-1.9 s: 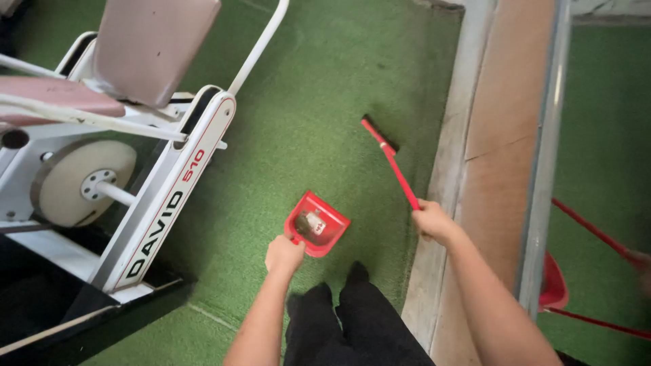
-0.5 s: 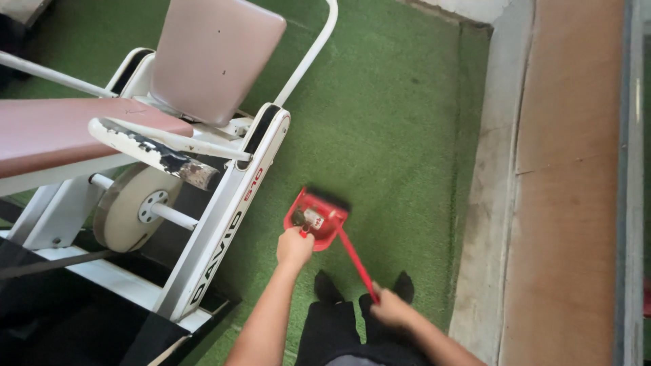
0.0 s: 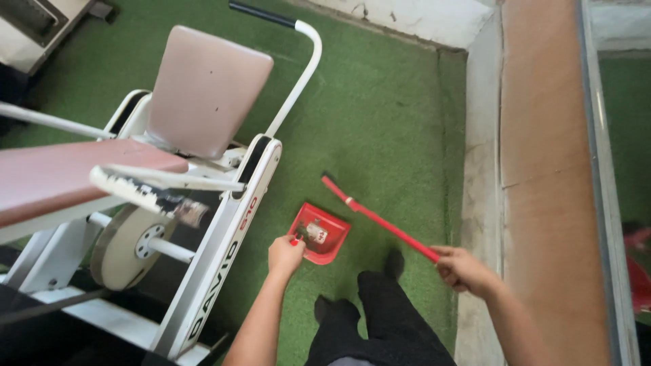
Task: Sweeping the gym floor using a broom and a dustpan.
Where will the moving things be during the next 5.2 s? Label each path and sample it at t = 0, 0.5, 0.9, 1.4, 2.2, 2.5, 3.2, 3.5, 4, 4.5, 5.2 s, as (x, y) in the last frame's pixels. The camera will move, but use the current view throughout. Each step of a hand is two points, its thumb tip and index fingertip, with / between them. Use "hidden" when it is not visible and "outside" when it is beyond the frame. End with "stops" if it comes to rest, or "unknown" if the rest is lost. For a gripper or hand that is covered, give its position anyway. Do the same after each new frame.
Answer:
red long-handled dustpan: (318, 233) (356, 178) (366, 161) (365, 163) (352, 179) (334, 200) (301, 236) (300, 219) (300, 163) (297, 148) (292, 152)
red broom with black bristles: (373, 217) (442, 116) (404, 163) (416, 135) (380, 187) (392, 170) (345, 233) (349, 180) (372, 71) (334, 144) (334, 76)
left hand: (301, 243)/(296, 238) (336, 196)/(326, 195) (354, 176)/(342, 179) (357, 176)/(348, 180) (335, 204)/(328, 203) (311, 232)/(302, 229) (294, 252)/(286, 248) (286, 237)/(279, 236) (291, 187)/(283, 188) (290, 162)/(280, 167) (292, 170)/(287, 177)
right hand: (440, 267)/(428, 247) (464, 140)/(465, 143) (433, 213)/(427, 208) (489, 159)/(475, 153) (433, 220)/(419, 209) (465, 203)/(452, 192) (399, 266)/(385, 254) (405, 212)/(393, 203) (394, 88)/(397, 87) (368, 172)/(360, 168) (353, 105)/(354, 103)

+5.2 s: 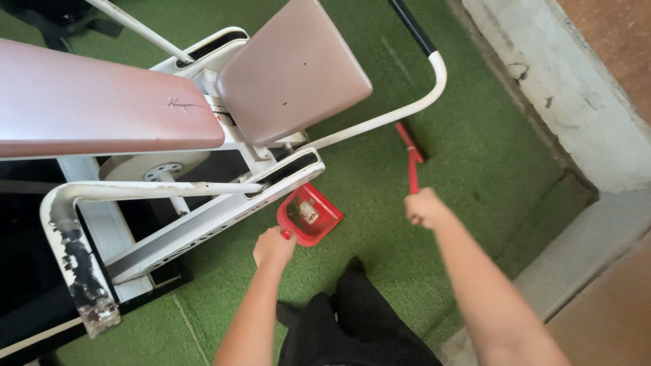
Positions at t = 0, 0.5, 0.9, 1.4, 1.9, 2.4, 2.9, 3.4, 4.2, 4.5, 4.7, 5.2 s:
red long-handled dustpan: (309, 215) (299, 228) (277, 252) (269, 269) (340, 290) (430, 319) (463, 320) (461, 321) (465, 318) (480, 290) (483, 258) (472, 227)
red broom with black bristles: (412, 163) (336, 253) (371, 255) (305, 302) (379, 328) (495, 325) (497, 321) (528, 353) (510, 360) (559, 304) (567, 266) (453, 265)
left hand: (293, 234)/(287, 234) (286, 246)/(282, 240) (253, 269)/(250, 260) (253, 283)/(253, 268) (310, 298)/(304, 281) (395, 329)/(391, 310) (433, 335)/(428, 320) (440, 333)/(430, 318) (435, 329)/(426, 312) (441, 289)/(432, 274) (448, 263)/(440, 249) (456, 228)/(446, 218)
right hand: (408, 207)/(409, 204) (366, 309)/(359, 292) (392, 327)/(389, 309) (320, 364)/(319, 345) outside outside outside outside outside outside/(565, 360) (552, 312)/(547, 311) (437, 331)/(443, 316)

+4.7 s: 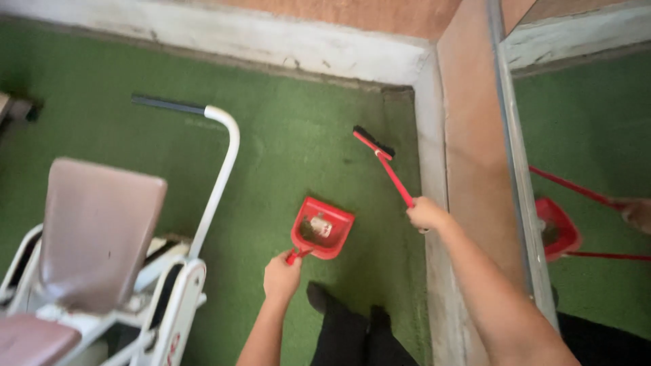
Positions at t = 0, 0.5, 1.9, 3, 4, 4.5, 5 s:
red long-handled dustpan: (322, 227) (300, 211) (318, 172) (336, 146) (308, 154) (241, 165) (234, 168)
red broom with black bristles: (390, 172) (334, 242) (369, 111) (373, 99) (374, 112) (307, 168) (297, 137)
left hand: (298, 257)/(291, 250) (286, 225)/(280, 222) (302, 194)/(296, 194) (333, 165)/(327, 168) (287, 187)/(283, 187) (248, 180)/(246, 184) (232, 177)/(233, 183)
right hand: (410, 210)/(411, 212) (359, 304)/(358, 286) (425, 130)/(419, 134) (426, 119)/(424, 125) (439, 119)/(432, 123) (332, 208)/(337, 207) (349, 155)/(352, 161)

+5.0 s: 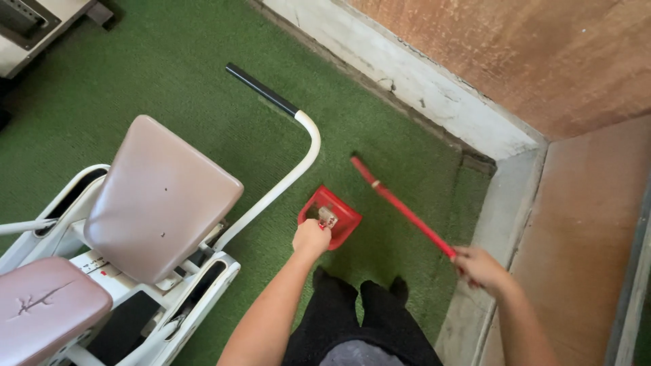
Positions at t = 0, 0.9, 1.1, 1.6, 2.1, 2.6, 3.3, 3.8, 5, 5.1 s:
red long-handled dustpan: (330, 217) (352, 212) (379, 193) (418, 167) (413, 164) (377, 174) (346, 184) (302, 202) (348, 208) (354, 205)
red broom with black bristles: (401, 207) (400, 215) (439, 176) (451, 158) (459, 154) (408, 155) (419, 122) (342, 218) (380, 191) (387, 186)
left hand: (326, 228)/(321, 230) (340, 233)/(333, 229) (359, 224)/(351, 215) (415, 188)/(405, 189) (393, 195)/(383, 192) (377, 194)/(369, 199) (323, 217)/(314, 216) (297, 221)/(295, 222) (345, 218)/(336, 216) (352, 218)/(342, 215)
right hand: (454, 260)/(450, 262) (454, 269)/(443, 258) (479, 227)/(470, 218) (469, 207)/(469, 204) (528, 176)/(510, 170) (439, 197)/(432, 190) (463, 147)/(456, 144) (383, 252)/(375, 247) (410, 207)/(407, 207) (414, 198)/(414, 202)

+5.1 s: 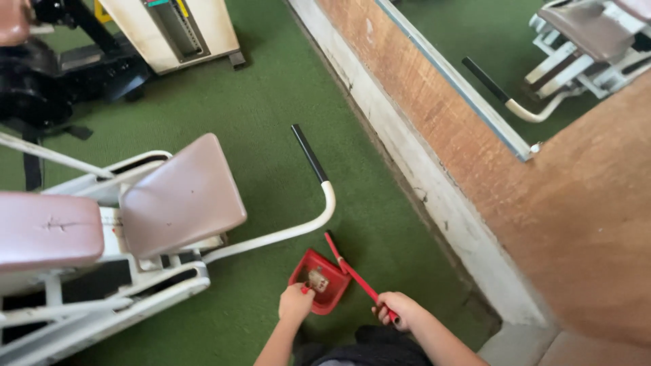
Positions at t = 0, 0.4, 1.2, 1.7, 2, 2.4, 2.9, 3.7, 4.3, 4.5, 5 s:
red long-handled dustpan: (319, 281) (342, 286) (348, 291) (355, 264) (364, 243) (364, 236) (362, 242) (381, 272) (399, 271) (410, 259) (410, 253)
red broom with black bristles: (359, 280) (381, 275) (387, 287) (398, 251) (403, 204) (388, 154) (388, 237) (408, 243) (443, 237) (446, 198) (446, 263)
left hand: (310, 291)/(306, 285) (335, 302)/(324, 296) (344, 314)/(332, 306) (360, 295)/(350, 290) (369, 272)/(357, 272) (378, 263)/(368, 265) (381, 271)/(369, 274) (392, 295)/(386, 299) (398, 300)/(387, 301) (412, 287)/(402, 286) (419, 276)/(408, 277)
right hand: (378, 305)/(376, 308) (401, 295)/(408, 296) (418, 298)/(426, 301) (439, 260)/(441, 263) (449, 212)/(440, 212) (413, 167)/(418, 168) (439, 253)/(426, 248) (451, 267)/(444, 264) (508, 255)/(487, 243) (485, 222)/(480, 224) (494, 287)/(480, 285)

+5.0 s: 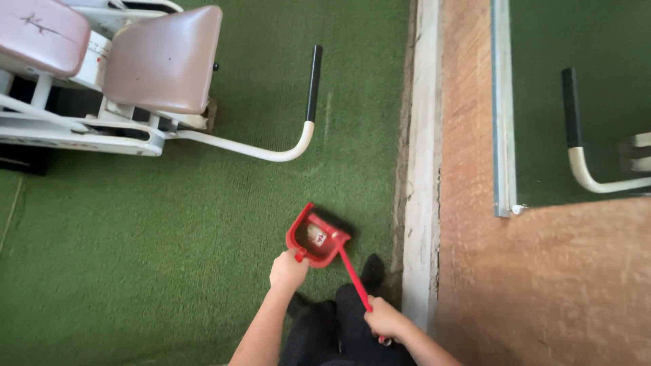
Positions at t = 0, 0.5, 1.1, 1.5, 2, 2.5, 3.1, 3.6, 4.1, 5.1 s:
red long-handled dustpan: (316, 236) (298, 252) (303, 178) (318, 149) (324, 146) (318, 160) (308, 183) (323, 158) (346, 91) (351, 64)
red broom with black bristles: (349, 266) (338, 263) (357, 162) (391, 81) (354, 140) (379, 125) (340, 201) (365, 142) (397, 51) (397, 27)
left hand: (305, 259)/(299, 255) (270, 257)/(267, 251) (286, 209)/(279, 203) (300, 185)/(291, 183) (311, 179)/(302, 178) (300, 191)/(291, 188) (301, 204)/(297, 200) (311, 180)/(304, 175) (341, 119)/(333, 117) (351, 80)/(345, 85)
right hand: (371, 315)/(363, 305) (363, 291)/(366, 296) (378, 180)/(380, 183) (402, 108)/(403, 113) (374, 186)/(374, 172) (422, 151)/(411, 147) (369, 236)/(360, 231) (392, 171)/(390, 170) (419, 75)/(417, 74) (431, 44)/(421, 45)

